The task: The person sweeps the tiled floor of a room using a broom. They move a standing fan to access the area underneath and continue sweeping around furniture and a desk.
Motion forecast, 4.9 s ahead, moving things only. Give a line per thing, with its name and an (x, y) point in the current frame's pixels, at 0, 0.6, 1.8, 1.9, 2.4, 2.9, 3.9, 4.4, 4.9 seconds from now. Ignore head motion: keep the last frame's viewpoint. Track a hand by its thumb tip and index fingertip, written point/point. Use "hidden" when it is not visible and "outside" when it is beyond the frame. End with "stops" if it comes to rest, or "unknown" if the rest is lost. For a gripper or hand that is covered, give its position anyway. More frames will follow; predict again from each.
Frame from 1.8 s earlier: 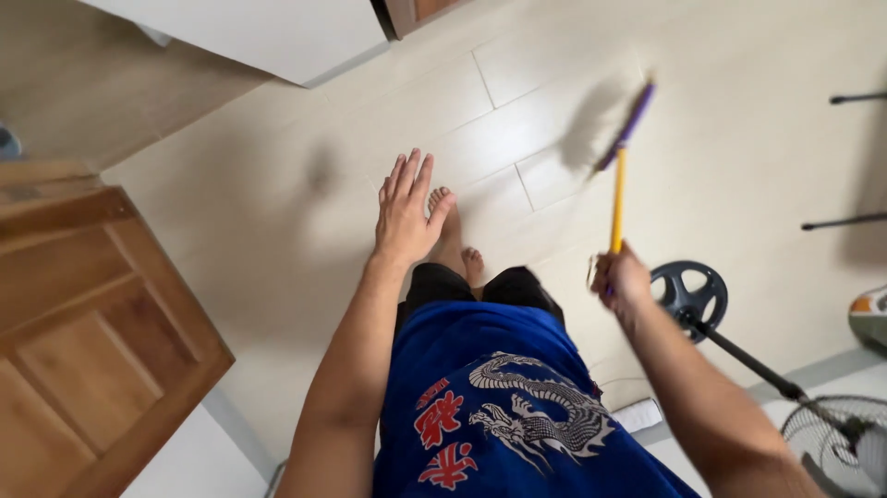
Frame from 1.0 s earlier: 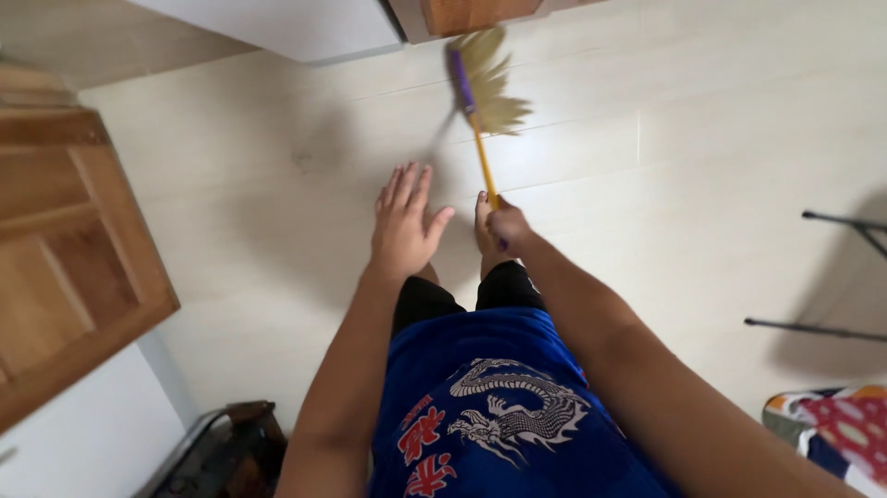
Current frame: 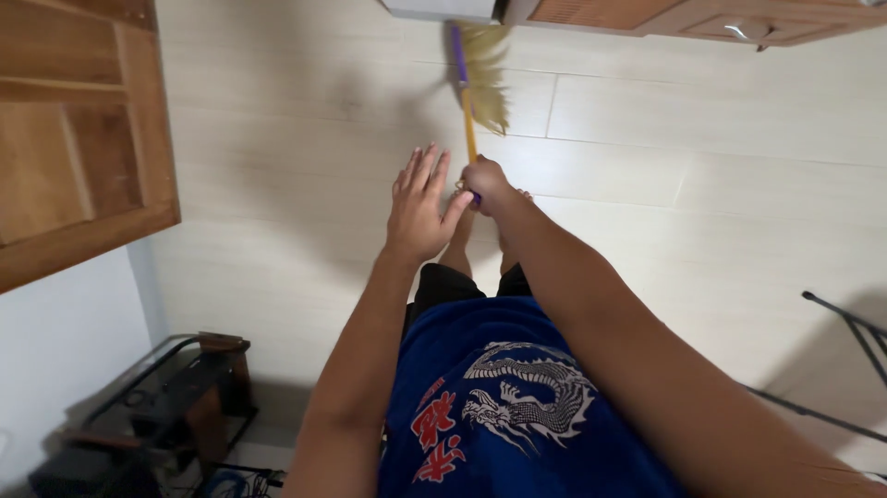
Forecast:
broom with yellow handle and purple head: (467, 108) (499, 155) (619, 149) (569, 134) (562, 208) (555, 306) (666, 371) (600, 183) (761, 211)
left hand: (470, 196)/(447, 153) (437, 199)/(417, 157) (550, 229)/(528, 184) (559, 233)/(538, 187) (538, 247)/(526, 198) (487, 305)/(485, 262) (633, 316)/(651, 276) (662, 244)/(672, 194) (685, 208)/(692, 157)
right hand: (467, 173)/(463, 170) (531, 288)/(540, 251) (599, 199)/(599, 200) (558, 195)/(554, 193) (629, 347)/(631, 307) (537, 335)/(536, 334) (621, 411)/(621, 405) (588, 256)/(582, 238) (691, 308)/(711, 291)

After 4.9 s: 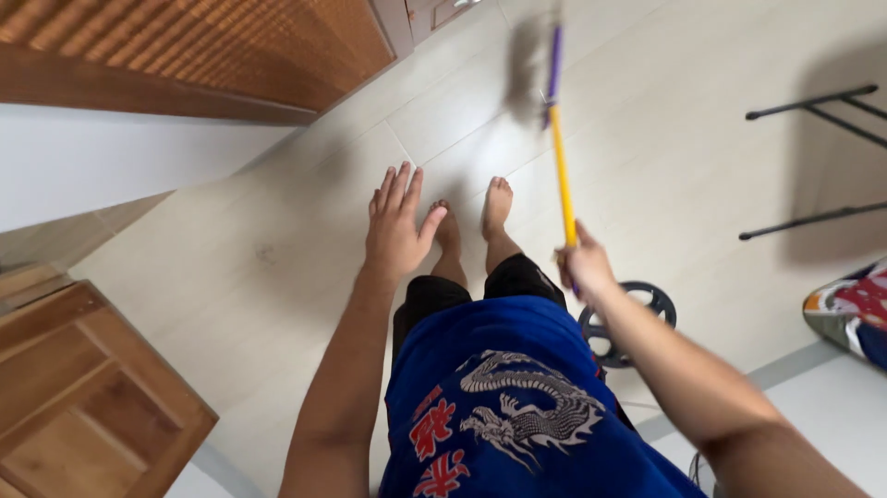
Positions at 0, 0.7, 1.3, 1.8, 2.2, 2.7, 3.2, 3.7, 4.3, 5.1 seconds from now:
broom with yellow handle and purple head: (557, 136) (372, 203) (554, 149) (729, 49) outside outside outside (761, 117) (825, 93) (711, 168)
left hand: (443, 211)/(419, 171) (450, 206)/(425, 167) (581, 158)/(580, 103) (781, 81)/(807, 11) (868, 5)/outside outside outside outside outside outside
right hand: (562, 252)/(578, 221) (446, 245)/(449, 247) (607, 257)/(601, 231) (716, 197)/(702, 176) (748, 108)/(732, 99) outside/(744, 11) outside (700, 158)/(695, 153) (772, 27)/(748, 56) (676, 114)/(647, 142)

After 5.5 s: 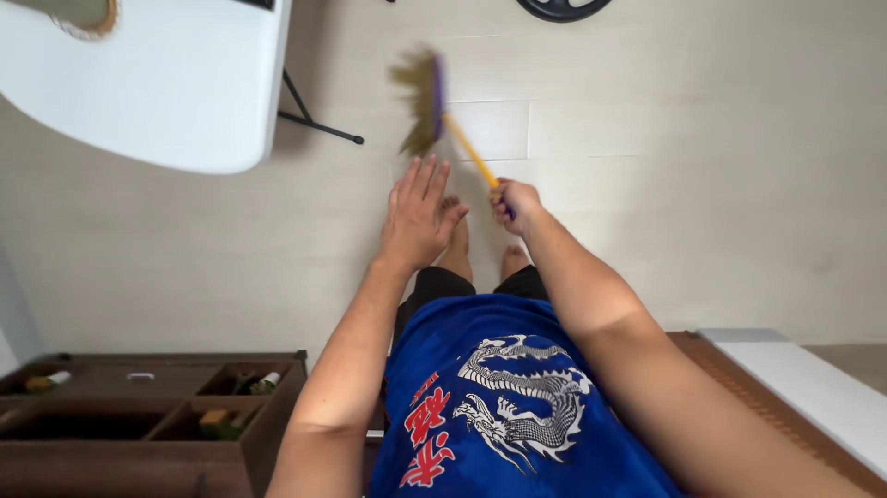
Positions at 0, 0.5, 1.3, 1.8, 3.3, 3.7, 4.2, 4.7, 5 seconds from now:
broom with yellow handle and purple head: (459, 136) (469, 111) (424, 112) (591, 181) (511, 40) outside outside outside outside
left hand: (464, 210)/(445, 163) (464, 190)/(448, 142) (497, 185)/(479, 137) (506, 179)/(489, 132) (301, 85)/(239, 52) (262, 94)/(205, 63) (140, 120)/(82, 81) (233, 133)/(174, 157) (290, 117)/(254, 91)
right hand: (495, 190)/(494, 182) (490, 193)/(492, 178) (472, 176)/(465, 171) (607, 239)/(603, 238) (525, 150)/(543, 126) (456, 61)/(472, 35) outside outside (450, 57)/(445, 58)

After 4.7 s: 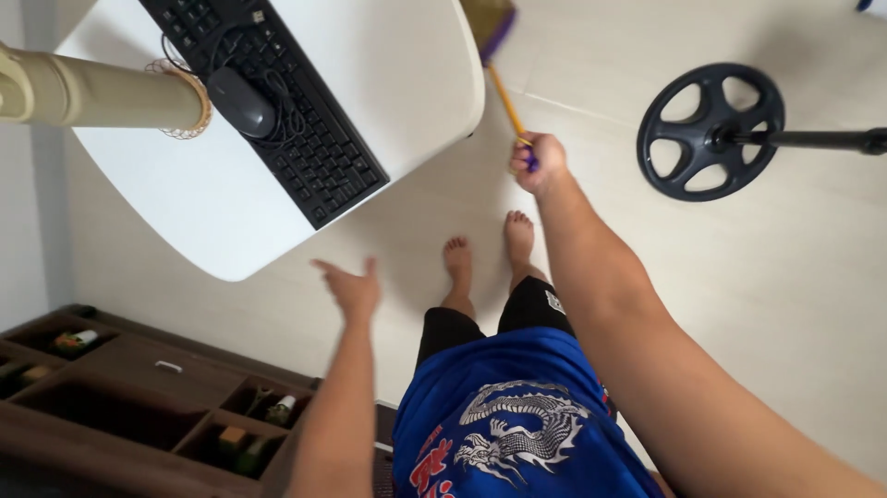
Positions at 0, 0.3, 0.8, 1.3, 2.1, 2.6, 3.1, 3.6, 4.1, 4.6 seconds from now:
broom with yellow handle and purple head: (499, 86) (588, 203) (509, 236) (648, 320) (568, 325) (684, 395) (586, 241) (715, 347) (767, 297) (823, 314)
black standing fan: (818, 140) (818, 140) (818, 140) (818, 140) (818, 140) (818, 140) (818, 140) (818, 140) (818, 140) outside
left hand: (372, 261)/(312, 265) (435, 280)/(408, 240) (455, 310)/(453, 262) (529, 374)/(540, 333) (570, 407)/(593, 369) (586, 404)/(609, 365) (598, 335)/(627, 300) (661, 328)/(695, 292) outside/(886, 269) outside
right hand: (523, 133)/(525, 137) (588, 262)/(584, 263) (515, 325)/(520, 299) (651, 365)/(648, 367) (579, 387)/(578, 371) (649, 413)/(646, 415) (581, 331)/(577, 313) (680, 379)/(678, 380) (720, 367)/(726, 359) (769, 373)/(763, 363)

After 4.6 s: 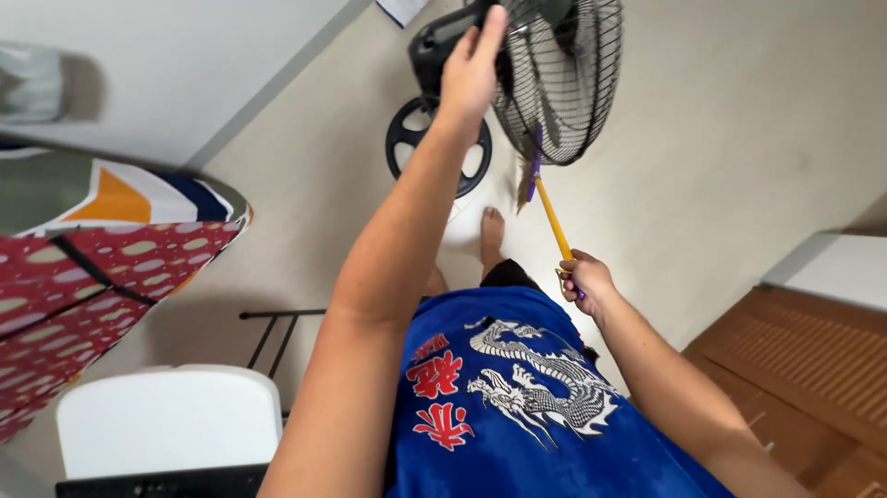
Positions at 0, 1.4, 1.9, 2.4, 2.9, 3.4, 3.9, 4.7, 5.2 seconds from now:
broom with yellow handle and purple head: (546, 203) (525, 171) (473, 155) (617, 200) (557, 148) (598, 101) (561, 21) (633, 96) (668, 190)
black standing fan: (499, 76) (371, 34) (366, 40) stops
left hand: (493, 19)/(505, 24) outside (362, 115)/(358, 125) (516, 194)/(507, 166) (549, 161)/(536, 131) (538, 116)/(524, 87) (572, 86)/(558, 57) (662, 91)/(674, 60) (656, 159)/(675, 145)
right hand: (566, 267)/(572, 253) (538, 206)/(538, 209) (495, 226)/(493, 213) (632, 239)/(631, 240) (577, 216)/(577, 204) (577, 176)/(579, 166) (593, 62)/(600, 61) (621, 162)/(617, 160) (610, 238)/(618, 234)

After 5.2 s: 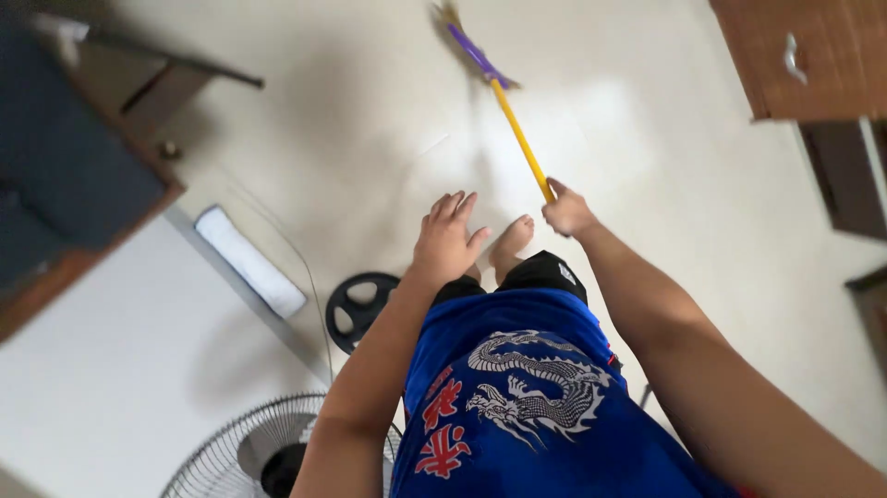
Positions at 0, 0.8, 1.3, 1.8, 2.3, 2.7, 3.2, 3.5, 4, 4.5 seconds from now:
broom with yellow handle and purple head: (507, 111) (613, 320) (594, 71) (707, 325) (683, 219) (747, 269) (743, 349) (822, 316) (867, 235) (826, 294)
left hand: (487, 232)/(472, 195) (616, 214)/(634, 171) (603, 149)/(630, 109) (697, 205)/(733, 170) (762, 260)/(796, 230) (804, 279)/(835, 251) (869, 277)/outside (882, 294)/outside outside outside
right hand: (550, 202)/(546, 181) (579, 330)/(585, 331) (566, 143)/(560, 142) (648, 390)/(655, 384) (645, 240)/(641, 246) (718, 358)/(707, 339) (735, 345)/(738, 347) (791, 319)/(792, 318) (856, 315)/(843, 290) (792, 300)/(798, 306)

